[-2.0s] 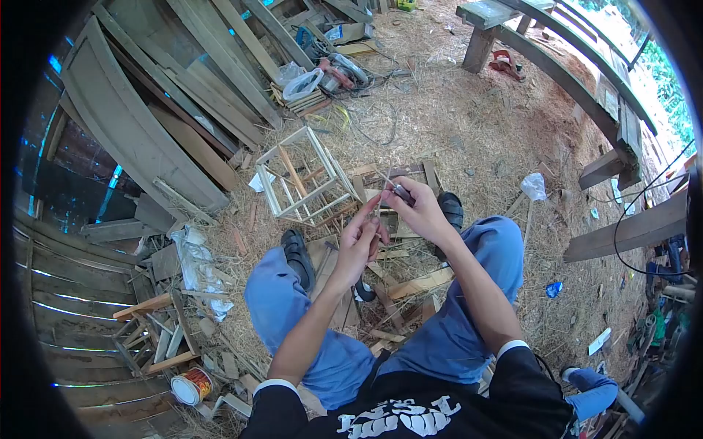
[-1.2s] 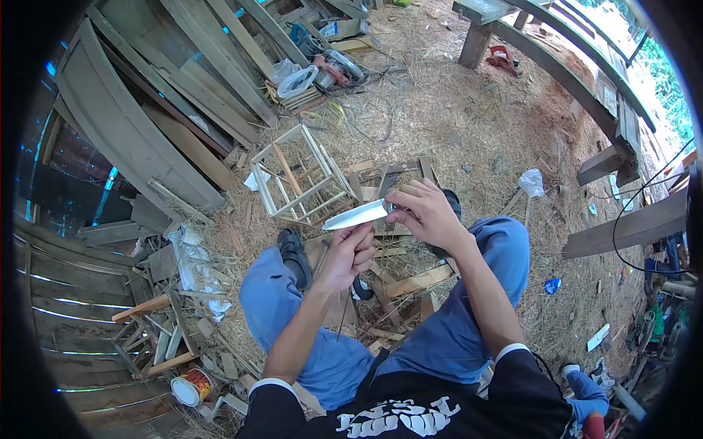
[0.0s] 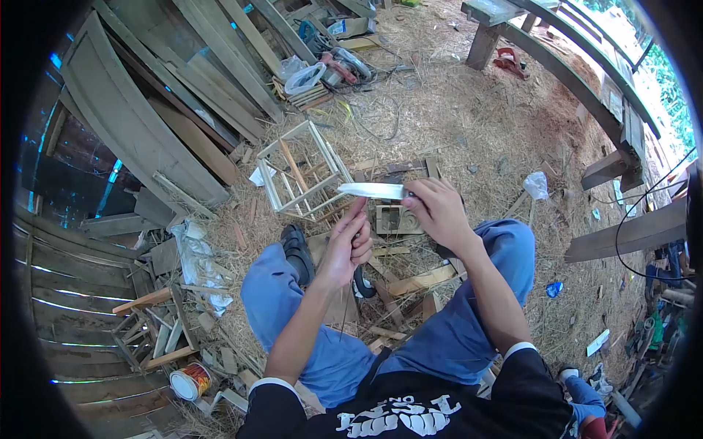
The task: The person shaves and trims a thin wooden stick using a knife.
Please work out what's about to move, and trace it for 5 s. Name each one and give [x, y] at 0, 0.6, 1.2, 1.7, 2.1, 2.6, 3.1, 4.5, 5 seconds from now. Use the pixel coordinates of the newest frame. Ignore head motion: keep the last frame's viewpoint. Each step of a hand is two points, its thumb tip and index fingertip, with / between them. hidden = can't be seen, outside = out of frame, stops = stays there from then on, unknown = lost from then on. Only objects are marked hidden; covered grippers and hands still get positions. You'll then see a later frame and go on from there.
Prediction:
knife with steel blade and dark handle: [387, 191] [372, 211] [383, 180] [356, 219] [367, 222] [378, 202] [365, 226] [370, 215] [432, 153]
right hand: [405, 202]/[408, 192] [396, 215]/[396, 202] [405, 190]/[405, 179] [379, 226]/[373, 204] [394, 218]/[392, 201] [401, 211]/[400, 197] [386, 232]/[383, 213] [388, 222]/[393, 202] [445, 167]/[448, 171]

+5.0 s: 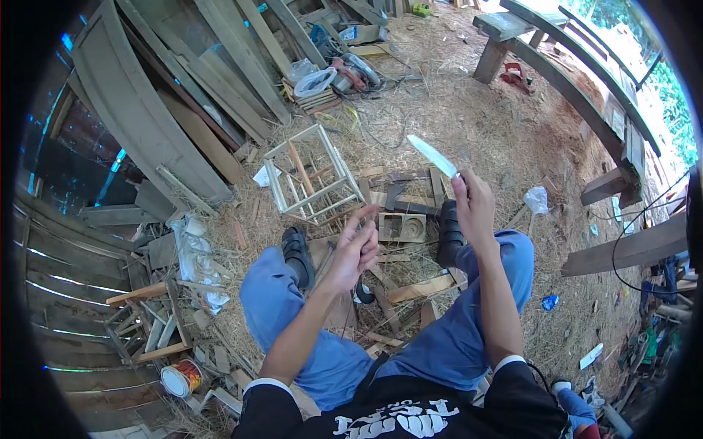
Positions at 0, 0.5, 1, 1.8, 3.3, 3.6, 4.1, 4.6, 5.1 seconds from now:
knife with steel blade and dark handle: [443, 164] [369, 205] [377, 215] [376, 208] [414, 171] [419, 180] [365, 215] [381, 204] [385, 203]
thin wooden stick: [358, 243] [365, 244] [368, 244] [362, 242] [374, 241] [352, 239] [363, 242] stops
left hand: [372, 225]/[378, 208] [372, 216]/[379, 207] [376, 225]/[384, 220] [374, 219]/[377, 202] [377, 237]/[386, 216] [359, 218]/[363, 201] [369, 222]/[369, 202] [369, 221]/[376, 213] [368, 218]/[373, 222]
right hand: [455, 177]/[457, 181] [391, 217]/[390, 203] [404, 219]/[399, 204] [397, 216]/[395, 200] [430, 189]/[429, 182] [436, 190]/[437, 184] [390, 220]/[386, 206] [405, 207]/[403, 194] [403, 209]/[403, 194]

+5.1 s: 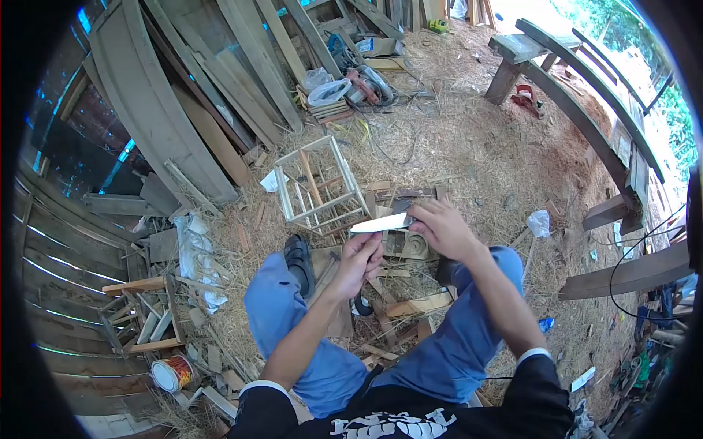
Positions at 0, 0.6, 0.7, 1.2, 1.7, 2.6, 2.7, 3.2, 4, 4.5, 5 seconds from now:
knife with steel blade and dark handle: [393, 222] [470, 143] [456, 164] [385, 221] [397, 217] [384, 227] [387, 230] [467, 170] [383, 229] [455, 165] [376, 232]
thin wooden stick: [370, 255] [385, 266] [360, 250] [371, 250] [372, 255] [373, 257] [376, 257] [384, 253] [372, 261] [379, 257] [362, 260]
left hand: [376, 235]/[381, 239] [391, 260]/[401, 240] [366, 233]/[371, 215] [381, 233]/[388, 221] [383, 232]/[391, 221] [382, 235]/[390, 224] [383, 238]/[392, 229] [386, 247]/[396, 230] [379, 239]/[386, 240] [380, 248]/[389, 231] [374, 238]/[377, 219]
right hand: [411, 229]/[412, 214] [476, 167]/[475, 171] [466, 182]/[464, 185] [406, 230]/[407, 222] [416, 224]/[420, 216] [398, 239]/[407, 227] [400, 240]/[408, 227] [471, 186]/[476, 191] [401, 236]/[404, 223] [461, 183]/[466, 188] [394, 240]/[401, 233]

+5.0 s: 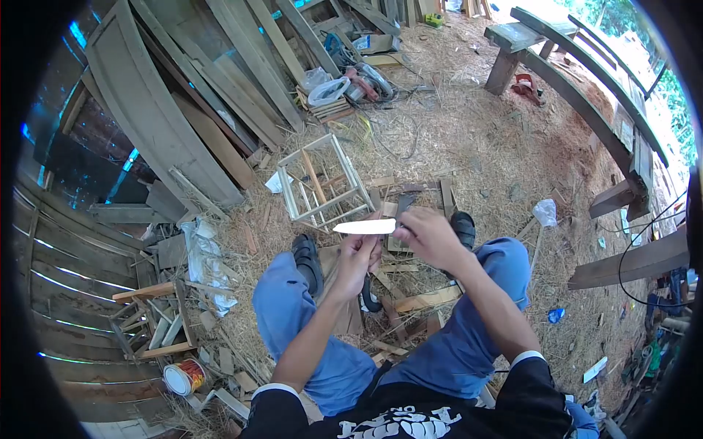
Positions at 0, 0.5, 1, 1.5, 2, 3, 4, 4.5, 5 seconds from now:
knife with steel blade and dark handle: [378, 226] [386, 224] [416, 193] [432, 192] [449, 217] [406, 215] [385, 237] [466, 166] [434, 184]
thin wooden stick: [366, 255] [371, 254] [370, 247] [386, 239] [394, 233] [388, 229] [378, 255] [394, 271] [370, 240]
left hand: [376, 232]/[379, 213] [381, 236]/[386, 220] [376, 230]/[382, 213] [398, 235]/[401, 221] [388, 241]/[390, 230] [384, 220]/[386, 219] [388, 235]/[388, 233] [404, 256]/[407, 260] [374, 227]/[379, 206]
right hand: [396, 234]/[404, 226] [406, 224]/[413, 214] [426, 208]/[432, 202] [420, 197]/[428, 203] [441, 229]/[450, 233] [398, 231]/[396, 242] [400, 245]/[401, 229] [462, 193]/[466, 190] [439, 201]/[443, 199]

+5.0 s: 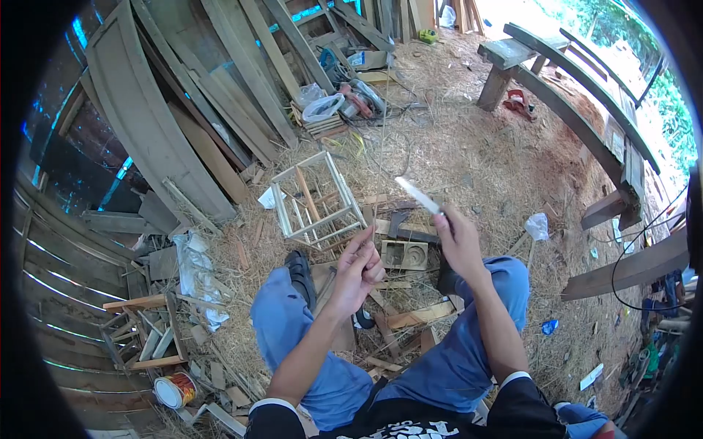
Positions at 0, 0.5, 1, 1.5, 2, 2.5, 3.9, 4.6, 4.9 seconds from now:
knife with steel blade and dark handle: [428, 203] [381, 246] [441, 194] [387, 255] [491, 173] [384, 226] [390, 250] [424, 204] [372, 249]
thin wooden stick: [366, 259] [370, 270] [380, 252] [376, 271] [403, 274] [380, 260] [379, 267] [361, 259] [366, 266]
left hand: [370, 246]/[374, 225] [379, 255]/[384, 239] [376, 259]/[384, 243] [381, 260]/[386, 241] [403, 279]/[413, 262] [384, 260]/[389, 243] [385, 258]/[392, 252] [363, 250]/[366, 232] [374, 253]/[376, 235]
right hand: [434, 219]/[437, 218] [396, 257]/[398, 238] [445, 211]/[452, 203] [401, 260]/[406, 244] [480, 198]/[482, 200] [398, 238]/[402, 217] [409, 259]/[410, 244] [434, 219]/[436, 216] [390, 257]/[387, 246]

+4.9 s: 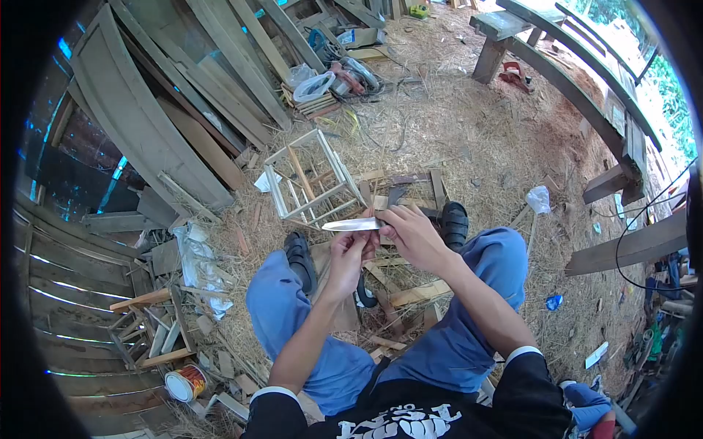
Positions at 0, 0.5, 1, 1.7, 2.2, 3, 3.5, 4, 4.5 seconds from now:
knife with steel blade and dark handle: [365, 224] [372, 228] [364, 234] [442, 147] [362, 231] [396, 204] [423, 186] [364, 220] [436, 151]
left hand: [367, 228]/[369, 209] [366, 234]/[372, 213] [361, 235]/[367, 216] [372, 244]/[381, 224] [360, 233]/[368, 215] [361, 229]/[367, 208] [360, 235]/[366, 215] [370, 231]/[376, 229] [371, 244]/[379, 224]
right hand: [384, 232]/[380, 220] [391, 228]/[389, 213] [380, 239]/[382, 226] [444, 171]/[446, 166] [378, 236]/[381, 221] [413, 210]/[416, 197] [441, 195]/[443, 186] [384, 229]/[382, 214] [450, 165]/[451, 164]

